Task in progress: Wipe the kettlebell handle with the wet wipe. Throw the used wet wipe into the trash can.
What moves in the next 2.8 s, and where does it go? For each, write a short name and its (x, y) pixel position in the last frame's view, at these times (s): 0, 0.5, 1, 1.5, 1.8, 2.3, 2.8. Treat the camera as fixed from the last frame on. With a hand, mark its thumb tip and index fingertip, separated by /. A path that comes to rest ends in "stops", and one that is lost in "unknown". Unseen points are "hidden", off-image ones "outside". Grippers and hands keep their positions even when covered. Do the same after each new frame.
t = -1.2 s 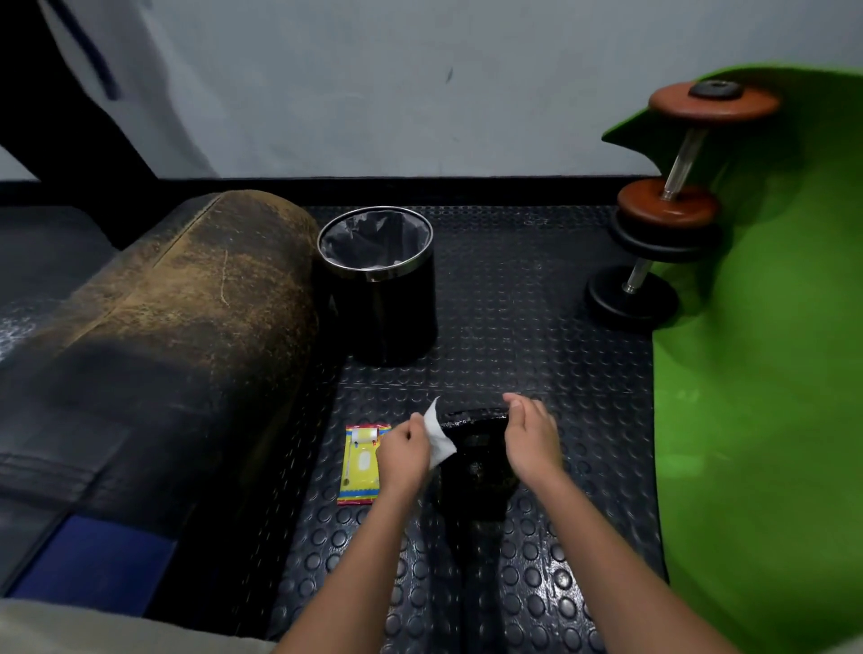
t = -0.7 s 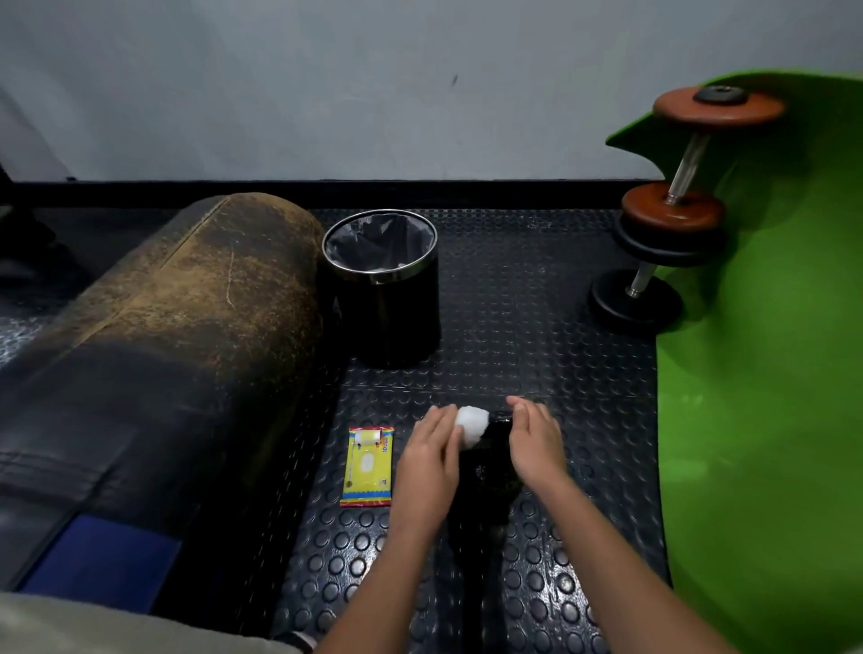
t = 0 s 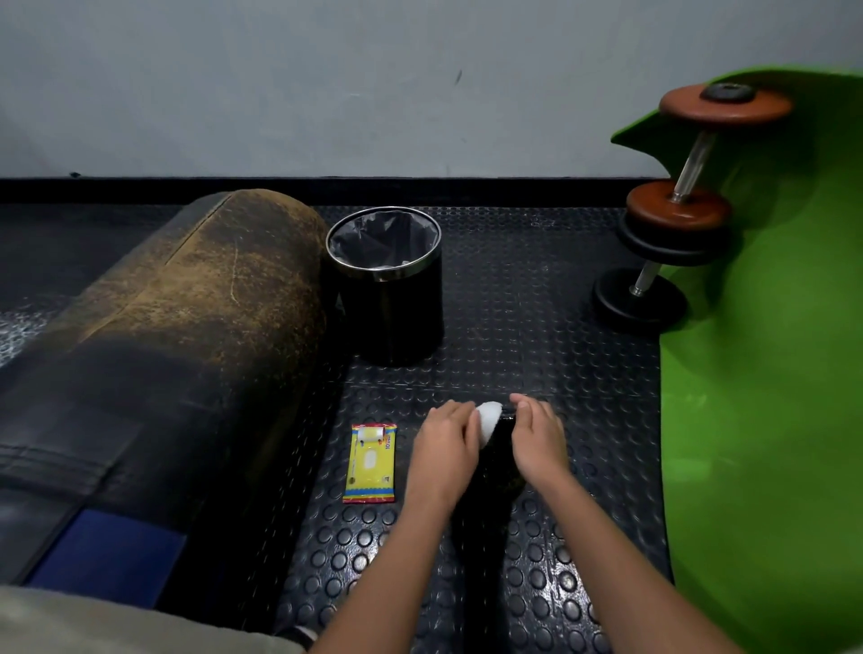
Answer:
white wet wipe: (487, 421) (471, 427) (458, 420) (420, 321) (367, 169) (363, 52) (405, 253)
left hand: (470, 412)/(474, 421) (465, 407)/(450, 433) (466, 394)/(454, 405) (416, 296)/(414, 303) (364, 146)/(364, 152) (353, 41)/(357, 47) (399, 245)/(401, 251)
right hand: (529, 402)/(512, 393) (527, 403)/(507, 398) (520, 400)/(519, 403) (509, 297)/(501, 317) (478, 137)/(463, 166) (439, 10)/(421, 20) (430, 191)/(423, 201)

